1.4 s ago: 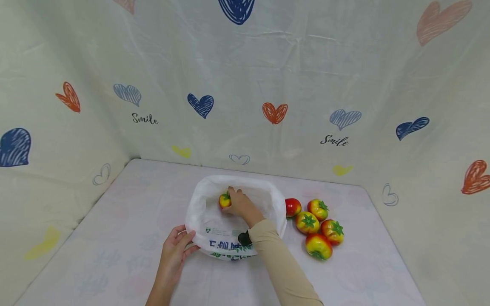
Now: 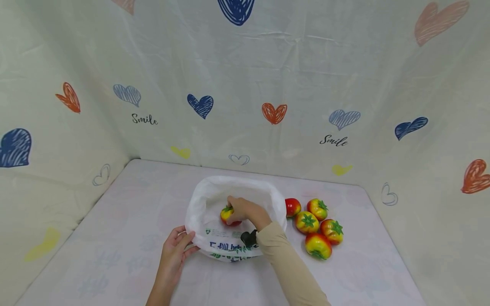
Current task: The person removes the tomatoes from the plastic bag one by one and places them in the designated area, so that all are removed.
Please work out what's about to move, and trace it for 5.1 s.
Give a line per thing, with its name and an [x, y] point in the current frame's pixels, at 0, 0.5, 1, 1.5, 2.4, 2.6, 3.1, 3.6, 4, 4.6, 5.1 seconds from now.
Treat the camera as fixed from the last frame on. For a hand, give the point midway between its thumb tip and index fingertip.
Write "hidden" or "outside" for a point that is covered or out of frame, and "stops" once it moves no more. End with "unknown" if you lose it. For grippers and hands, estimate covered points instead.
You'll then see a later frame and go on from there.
red and yellow tomato: [230, 215] [227, 212] [228, 211] [240, 214] [263, 225] [271, 225] [294, 226] [314, 234] [328, 240] [343, 249] [347, 254]
right hand: [224, 217] [221, 214] [224, 213] [236, 218] [261, 229] [270, 230] [294, 234] [315, 238] [328, 244] [346, 253] [348, 258]

